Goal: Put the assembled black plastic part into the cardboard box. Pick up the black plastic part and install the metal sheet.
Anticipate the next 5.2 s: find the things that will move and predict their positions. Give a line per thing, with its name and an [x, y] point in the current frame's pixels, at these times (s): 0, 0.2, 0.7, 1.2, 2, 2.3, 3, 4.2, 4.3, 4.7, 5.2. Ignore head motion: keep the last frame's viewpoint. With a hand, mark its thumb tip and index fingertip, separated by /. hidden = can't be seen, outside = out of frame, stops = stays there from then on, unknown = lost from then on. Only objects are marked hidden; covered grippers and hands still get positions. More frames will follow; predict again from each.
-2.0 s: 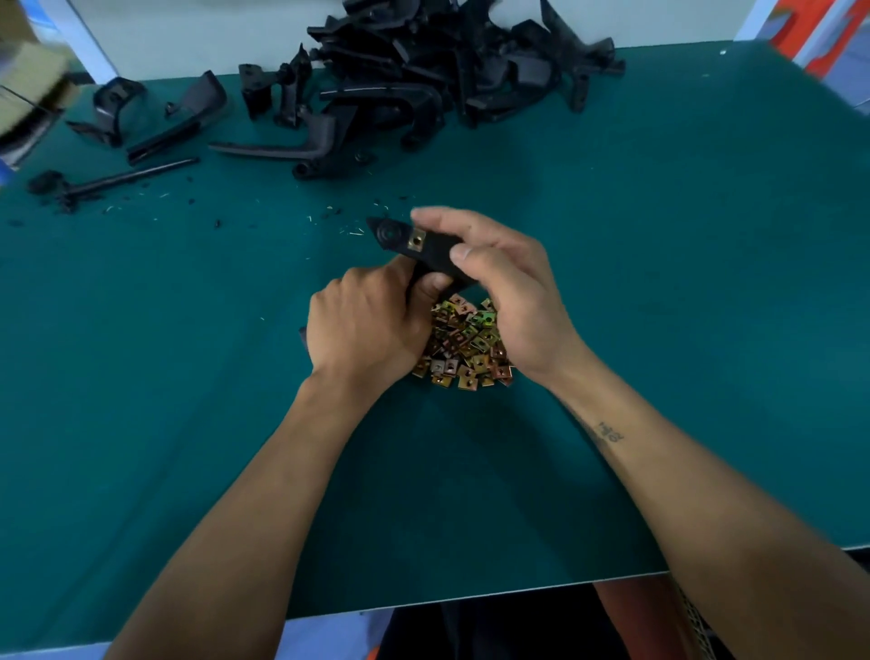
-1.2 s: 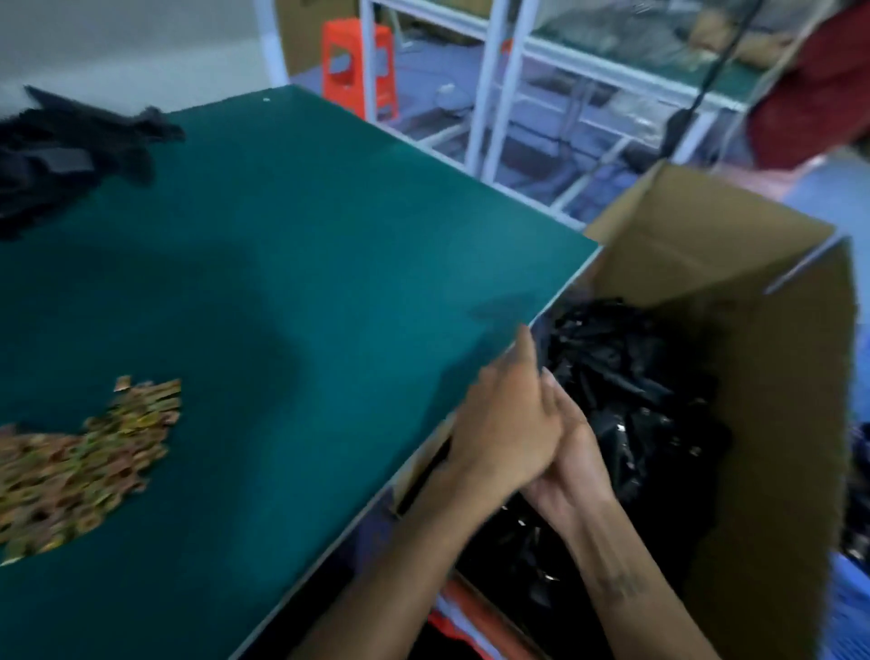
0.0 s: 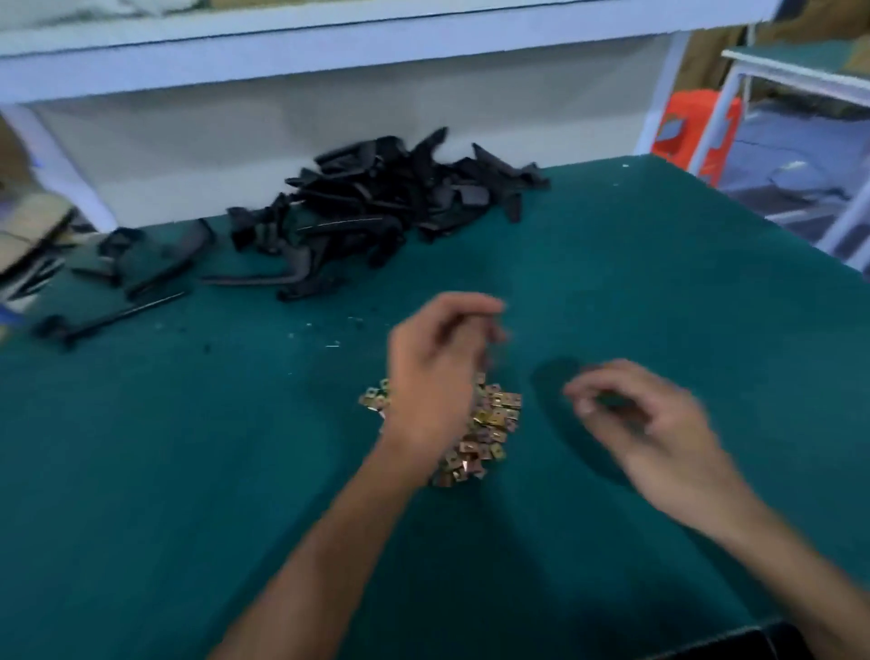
black plastic handle part: [459, 205] [459, 205] [454, 197] [343, 308] [327, 352] [384, 367] [393, 371] stops
small brass metal clip: hidden hidden hidden hidden hidden [477, 374] [447, 355] [431, 353] [427, 354] stops
left hand: [486, 321]/[507, 314] [292, 363]/[306, 354] [309, 351]/[327, 344] [311, 320]/[354, 346] [346, 352]/[330, 391] [403, 382]/[372, 385] [411, 389]/[383, 386] [411, 387]/[388, 380] [412, 387]/[388, 381] [406, 382]/[387, 377] [407, 381]/[384, 379]
right hand: [588, 399]/[573, 393] [451, 317]/[434, 319] [444, 249]/[442, 233] [367, 375]/[375, 375] [480, 349]/[472, 354] [475, 385]/[475, 376] [455, 361]/[442, 354] [433, 356]/[427, 340] [432, 354]/[425, 340] [423, 355]/[424, 344] [423, 356]/[427, 351]

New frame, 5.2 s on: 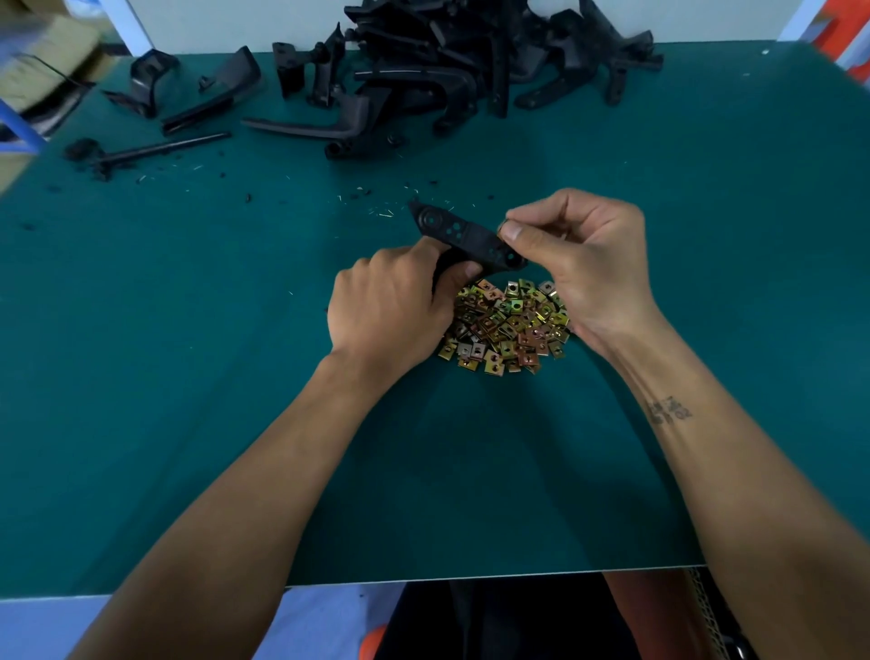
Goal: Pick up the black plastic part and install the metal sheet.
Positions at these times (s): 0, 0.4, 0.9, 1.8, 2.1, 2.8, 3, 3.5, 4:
black plastic handle part: [459, 245] [458, 243] [456, 240] [441, 220] [449, 222] [462, 243] [473, 250] [477, 258] [481, 258]
small brass metal clip: [502, 231] [503, 230] [498, 229] [468, 207] [474, 213] [495, 240] [506, 251] [513, 260] [519, 268]
small brass metal clip: hidden hidden hidden hidden [511, 286] [533, 223] [542, 204] [483, 224] [490, 224]
left hand: [477, 259]/[446, 256] [472, 255]/[438, 256] [471, 253]/[441, 253] [456, 235]/[413, 265] [454, 236]/[410, 270] [468, 255]/[426, 264] [474, 263]/[436, 264] [488, 273]/[454, 268] [490, 273]/[454, 268]
right hand: [501, 231]/[511, 223] [503, 227]/[510, 223] [499, 224]/[505, 220] [540, 205]/[510, 204] [514, 288]/[504, 279] [529, 227]/[534, 216] [536, 211]/[546, 187] [489, 223]/[492, 213] [494, 222]/[496, 211]

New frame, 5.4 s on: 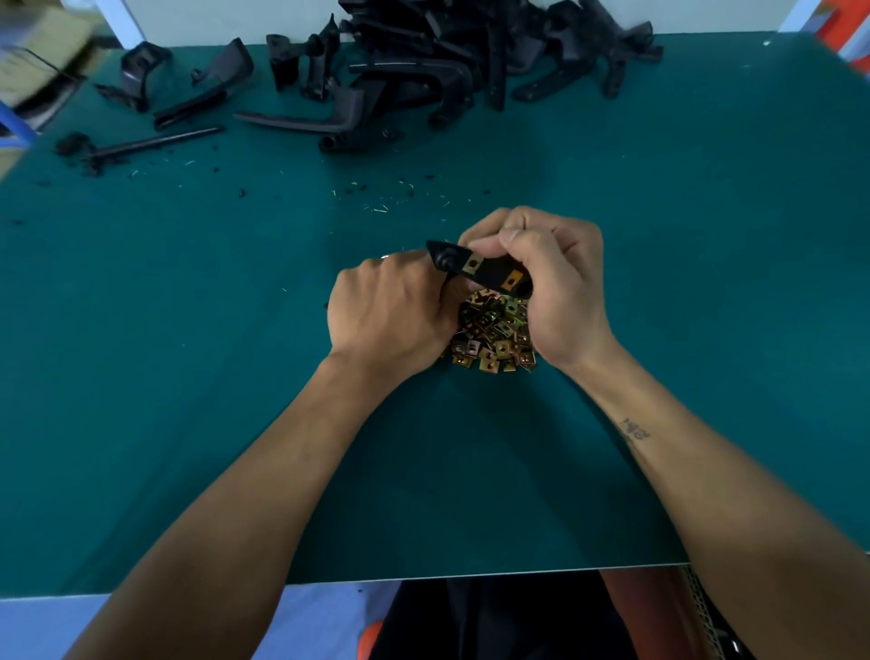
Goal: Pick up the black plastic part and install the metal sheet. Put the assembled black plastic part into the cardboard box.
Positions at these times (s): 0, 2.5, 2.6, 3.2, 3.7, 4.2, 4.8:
black plastic handle part: [360, 137] [360, 137] [360, 137] [366, 101] [435, 141] [475, 193] [429, 174]
left hand: [474, 268]/[427, 292] [418, 201]/[438, 200] [402, 223]/[423, 218] [386, 204]/[405, 192] [412, 213]/[334, 105] [481, 235]/[408, 95] [434, 224]/[394, 170]
right hand: [495, 239]/[477, 270] [506, 210]/[497, 178] [466, 180]/[457, 146] [374, 110]/[373, 107] [520, 158]/[461, 156] [514, 148]/[473, 160] [540, 288]/[538, 274]

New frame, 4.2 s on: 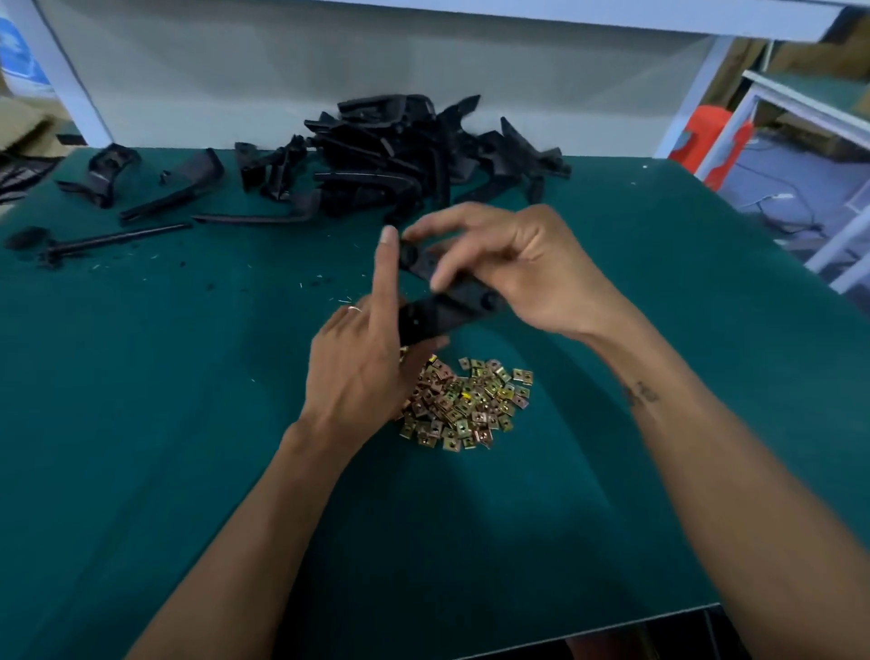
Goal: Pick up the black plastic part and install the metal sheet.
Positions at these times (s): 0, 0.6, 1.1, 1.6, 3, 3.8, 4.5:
black plastic handle part: [435, 302] [399, 277] [404, 300] [420, 314] [431, 323] stops
small brass metal clip: hidden hidden [486, 364] [480, 343] [464, 300] [469, 307] [462, 322]
left hand: [439, 329]/[378, 227] [397, 318]/[362, 274] [400, 318]/[393, 262] [415, 328]/[401, 315] [436, 328]/[412, 319] [441, 332]/[414, 324] [442, 333]/[415, 328]
right hand: [465, 266]/[433, 278] [491, 369]/[489, 357] [491, 367]/[483, 362] [483, 344]/[465, 339] [465, 306]/[473, 296] [470, 308]/[473, 299] [465, 315]/[465, 316]

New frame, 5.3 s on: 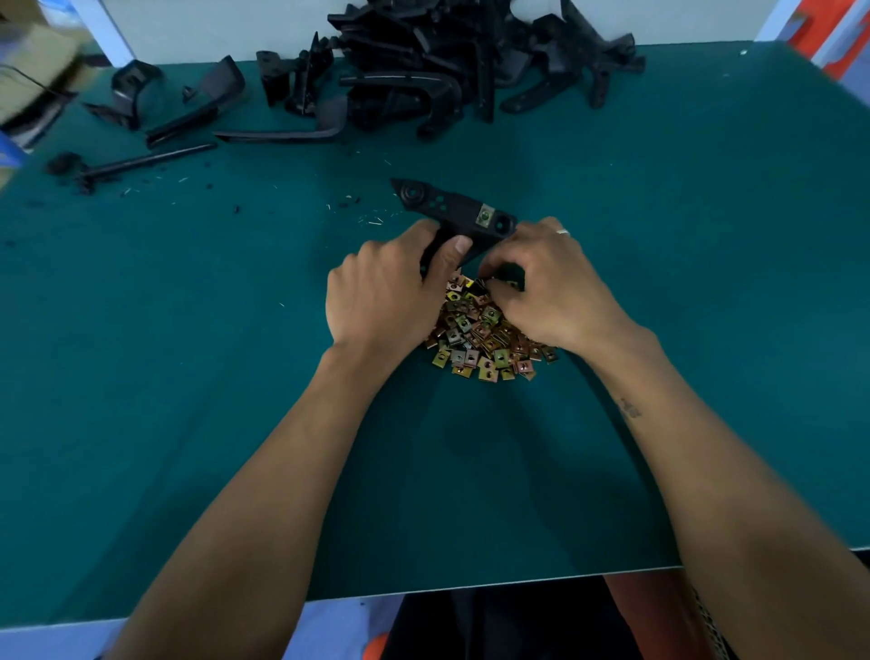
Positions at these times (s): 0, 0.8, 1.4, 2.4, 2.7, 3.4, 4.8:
black plastic handle part: [457, 219] [472, 238] [479, 244] [477, 241] [477, 240] [477, 241] [475, 248]
small brass metal clip: [485, 215] [505, 240] [516, 250] [512, 245] [511, 245] [517, 250] hidden
small brass metal clip: hidden [533, 195] [512, 201] [544, 184] [549, 173] [506, 197] [484, 227]
left hand: [466, 236]/[433, 241] [476, 251]/[448, 244] [489, 258]/[460, 251] [486, 253]/[456, 250] [486, 253]/[454, 252] [488, 257]/[458, 253] [492, 260]/[452, 271]
right hand: [494, 281]/[483, 278] [529, 199]/[541, 181] [515, 204]/[519, 198] [546, 204]/[550, 187] [541, 214]/[548, 175] [510, 201]/[513, 189] [495, 213]/[483, 209]

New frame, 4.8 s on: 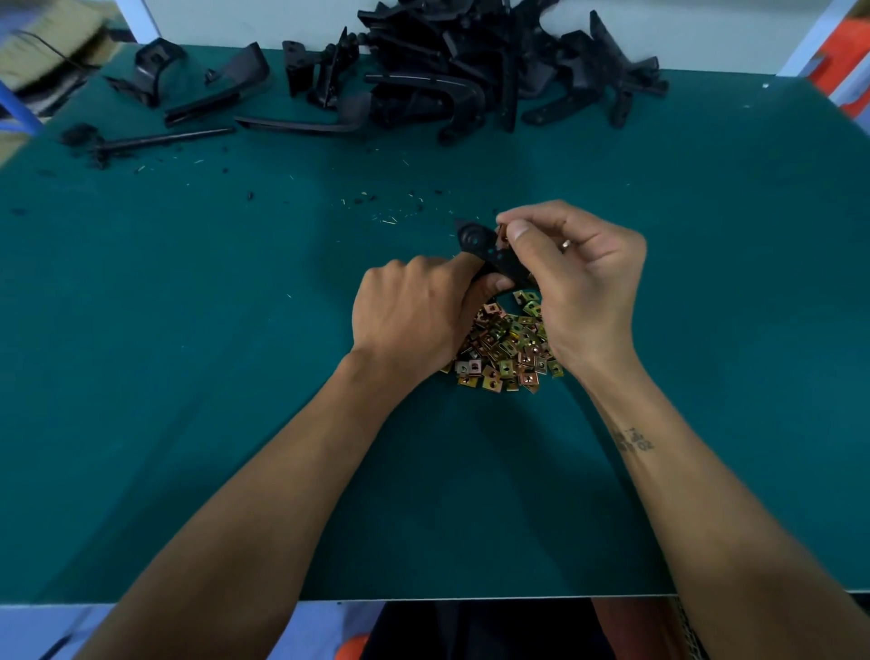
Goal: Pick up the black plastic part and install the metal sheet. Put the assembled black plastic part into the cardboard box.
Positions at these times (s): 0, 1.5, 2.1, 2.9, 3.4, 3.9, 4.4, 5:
black plastic handle part: [489, 256] outside outside hidden hidden hidden hidden hidden
black plastic handle part: [508, 93] [508, 93] [508, 93] [508, 93] [508, 93] [508, 87] [623, 74] [396, 193]
small brass metal clip: [502, 235] outside hidden hidden hidden hidden hidden hidden
left hand: [506, 269]/[464, 277] outside outside unknown
right hand: [514, 223]/[503, 218] outside outside outside [537, 198]/[520, 184] [498, 131]/[494, 109] [644, 86]/[640, 104] [446, 270]/[426, 228]

